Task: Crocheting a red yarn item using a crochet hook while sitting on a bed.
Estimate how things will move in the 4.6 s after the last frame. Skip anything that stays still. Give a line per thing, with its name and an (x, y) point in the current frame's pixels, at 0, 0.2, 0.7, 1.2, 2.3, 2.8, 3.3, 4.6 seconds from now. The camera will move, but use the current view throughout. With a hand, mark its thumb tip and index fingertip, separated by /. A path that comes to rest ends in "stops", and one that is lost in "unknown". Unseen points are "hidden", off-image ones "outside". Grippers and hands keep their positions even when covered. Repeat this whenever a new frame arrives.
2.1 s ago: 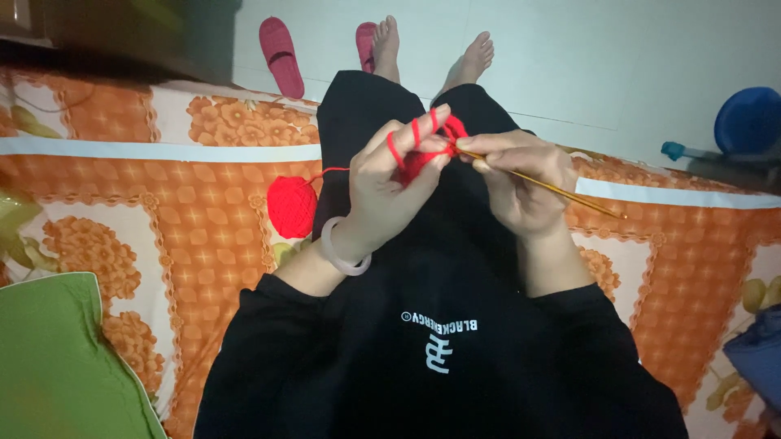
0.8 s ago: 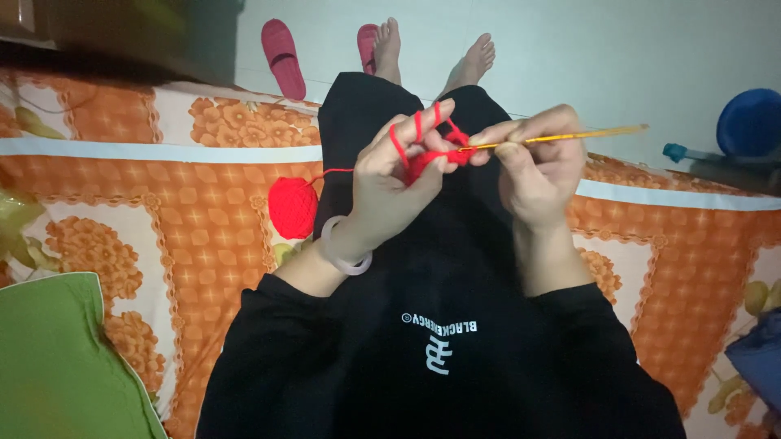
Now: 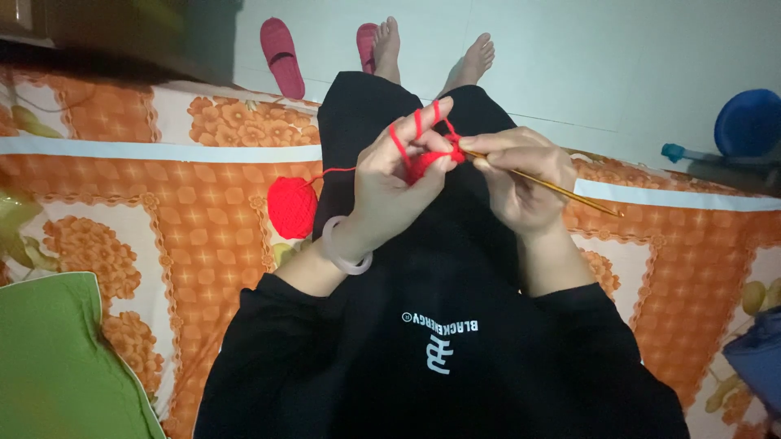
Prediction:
gold crochet hook: (539, 183) (542, 188) (546, 179) (544, 177) (502, 213) (490, 194) (538, 190) (515, 207)
red crocheted piece: (437, 159) (445, 156) (453, 156) (452, 162) (447, 163) (440, 157) (434, 157) (433, 155)
left hand: (454, 158)/(444, 104) (452, 159)/(441, 100) (453, 165)/(445, 119) (448, 161)/(395, 77) (457, 160)/(397, 71) (455, 154)/(368, 70) (445, 154)/(378, 82) (444, 146)/(395, 63)
right hand: (479, 156)/(491, 159) (485, 159)/(498, 166) (493, 162)/(506, 161) (501, 160)/(508, 160) (472, 169)/(474, 173) (469, 157)/(466, 154) (491, 157)/(478, 160) (494, 185)/(466, 176)

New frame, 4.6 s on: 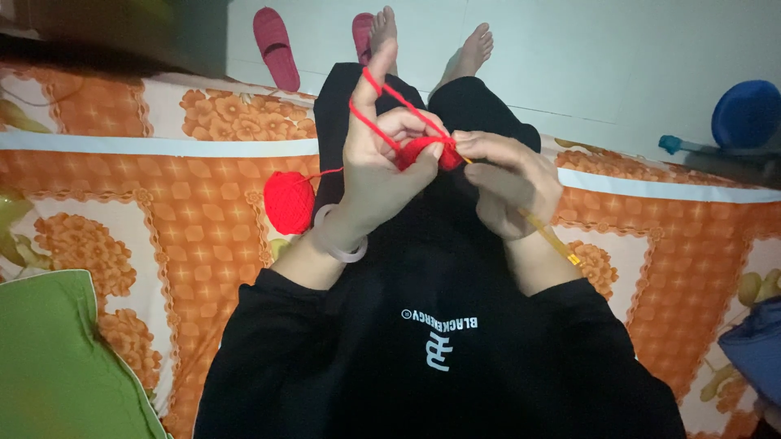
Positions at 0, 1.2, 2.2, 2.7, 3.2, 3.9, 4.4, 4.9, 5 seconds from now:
gold crochet hook: (516, 204) (520, 125) (544, 132) (544, 131) (549, 134) (550, 174) (540, 133) (517, 144) (519, 141)
red crocheted piece: (432, 150) (446, 154) (448, 158) (448, 159) (447, 159) (436, 157) (445, 159) stops
left hand: (443, 141)/(392, 55) (451, 152)/(401, 58) (450, 154)/(405, 64) (451, 155)/(412, 71) (451, 156)/(411, 68) (449, 158)/(410, 87) (455, 159)/(378, 68) (458, 158)/(370, 64) (462, 167)/(380, 64)
right hand: (496, 181)/(466, 172) (500, 130)/(493, 129) (507, 136)/(499, 134) (507, 135)/(501, 134) (511, 139)/(503, 136) (498, 156)/(491, 152) (509, 136)/(505, 135) (491, 149)/(489, 142) (491, 143)/(488, 138)

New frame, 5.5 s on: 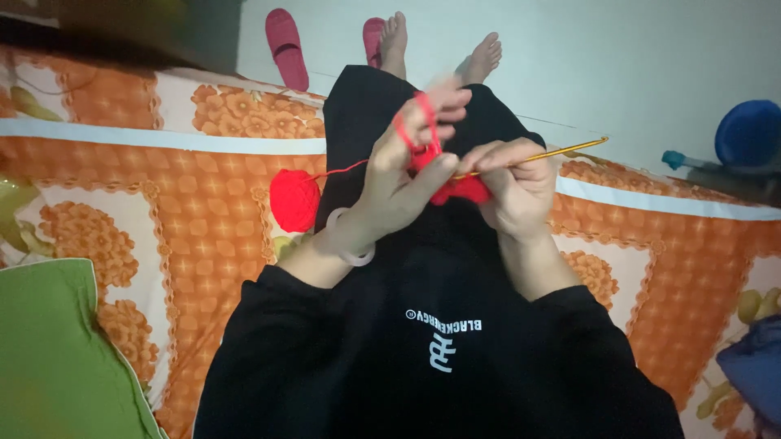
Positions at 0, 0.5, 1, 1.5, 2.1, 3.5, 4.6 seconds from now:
gold crochet hook: (530, 159) (559, 157) (574, 153) (544, 146) (553, 135) (547, 183) (480, 187)
red crocheted piece: (451, 184) (479, 195) (486, 171) (466, 162) (455, 156) (448, 159) (448, 143)
left hand: (462, 162)/(451, 96) (446, 176)/(473, 164) (478, 192)/(479, 116) (469, 167)/(462, 99) (456, 156)/(456, 105) (463, 164)/(463, 112) (456, 150)/(430, 89)
right hand: (483, 163)/(484, 167) (525, 168)/(524, 171) (534, 152)/(531, 154) (509, 143)/(507, 143) (518, 135)/(509, 139) (503, 158)/(491, 167) (463, 152)/(460, 155)

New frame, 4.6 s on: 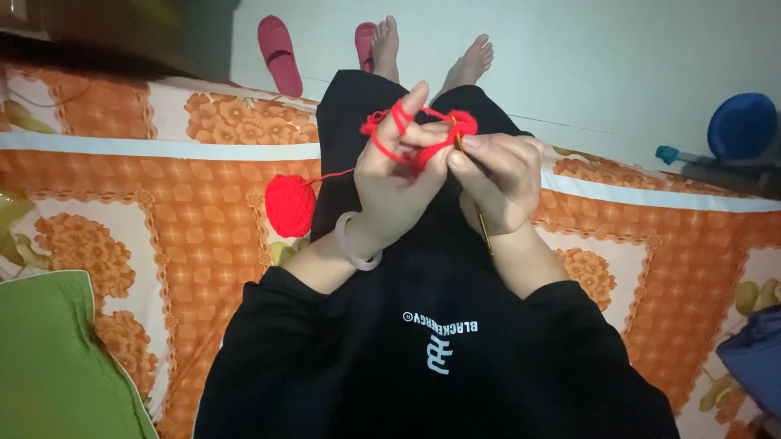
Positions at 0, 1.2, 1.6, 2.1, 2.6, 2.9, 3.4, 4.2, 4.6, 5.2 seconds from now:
gold crochet hook: (472, 187) (521, 143) (501, 132) (514, 135) (534, 154) (499, 137) (505, 149) (531, 165) (524, 180) (503, 186)
red crocheted piece: (439, 144) (446, 153) (450, 150) (449, 151) (441, 156) (448, 150) (444, 157) (453, 161) (444, 157) (442, 154)
left hand: (447, 151)/(420, 92) (454, 155)/(448, 105) (449, 151)/(448, 115) (451, 150)/(450, 114) (454, 155)/(454, 120) (453, 151)/(446, 116) (457, 154)/(394, 66) (465, 160)/(418, 73) (454, 153)/(411, 76) (453, 145)/(387, 71)
right hand: (455, 153)/(452, 156) (490, 142)/(484, 139) (497, 135)/(489, 127) (498, 137)/(488, 132) (493, 149)/(486, 149) (492, 138)/(485, 134) (478, 152)/(479, 137) (494, 154)/(497, 151) (485, 161)/(487, 157) (470, 151)/(476, 154)

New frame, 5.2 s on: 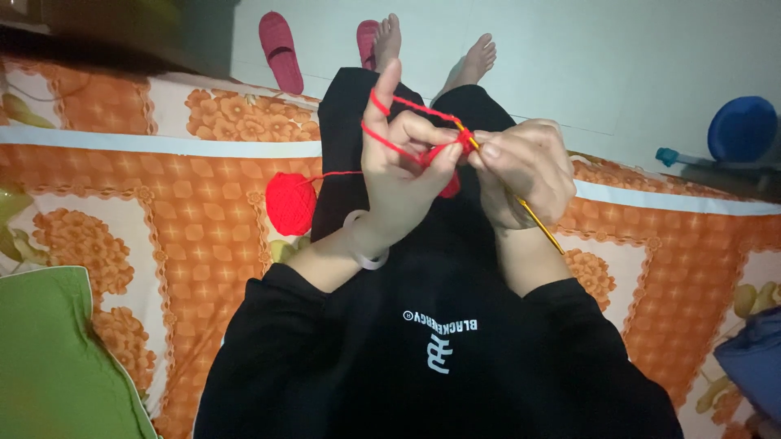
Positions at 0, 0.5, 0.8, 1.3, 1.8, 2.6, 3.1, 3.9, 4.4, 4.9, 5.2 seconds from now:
gold crochet hook: (509, 187) (531, 178) (546, 165) (561, 150) (524, 139) (534, 118) (555, 125) (555, 124) (553, 156) (520, 191) (489, 187)
red crocheted piece: (447, 154) (450, 157) (447, 159) (443, 170) (442, 158) (459, 150) (454, 158) (448, 149) (443, 147) (447, 148) (452, 144)
left hand: (458, 145)/(392, 69) (464, 157)/(410, 54) (461, 157)/(426, 67) (456, 165)/(454, 74) (462, 155)/(441, 67) (456, 149)/(436, 73) (449, 150)/(447, 95) (445, 142)/(438, 96) (448, 148)/(425, 86) (443, 144)/(420, 79) (447, 145)/(426, 78)
right hand: (476, 151)/(482, 154) (487, 158)/(495, 155) (506, 155)/(508, 154) (516, 154)/(514, 151) (497, 146)/(496, 142) (518, 122)/(511, 122) (515, 127)/(513, 128) (515, 130)/(513, 127) (506, 148)/(501, 141) (512, 179)/(478, 165) (471, 156)/(465, 155)

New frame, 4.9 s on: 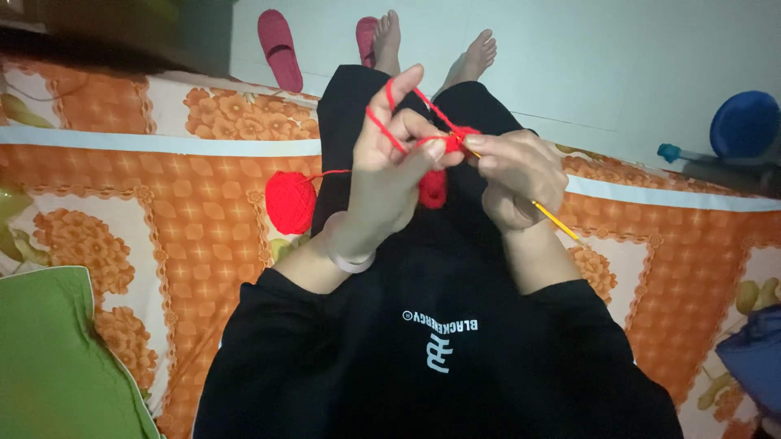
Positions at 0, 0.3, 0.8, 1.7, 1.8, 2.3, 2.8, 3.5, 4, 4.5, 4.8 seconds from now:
gold crochet hook: (519, 190) (487, 186) (534, 181) (518, 140) (523, 138) (531, 155) (511, 128) (538, 153) (551, 162) (548, 169) (547, 179)
red crocheted piece: (444, 146) (450, 143) (435, 137) (448, 145) (450, 144) (446, 148) (446, 120) (437, 144) (433, 151) stops
left hand: (440, 143)/(417, 77) (445, 144)/(424, 75) (443, 142)/(413, 83) (457, 149)/(430, 87) (460, 153)/(434, 91) (463, 155)/(440, 98) (459, 138)/(451, 118) (451, 146)/(429, 87) (456, 165)/(454, 97) (447, 166)/(464, 105) (454, 158)/(456, 92)
right hand: (510, 178)/(476, 164) (468, 154)/(463, 154) (499, 149)/(483, 154) (496, 142)/(492, 134) (501, 136)/(497, 128) (493, 141)/(496, 134) (493, 120)/(490, 111) (502, 143)/(499, 139) (512, 147)/(502, 154) (512, 155)/(501, 163) (518, 158)/(501, 167)

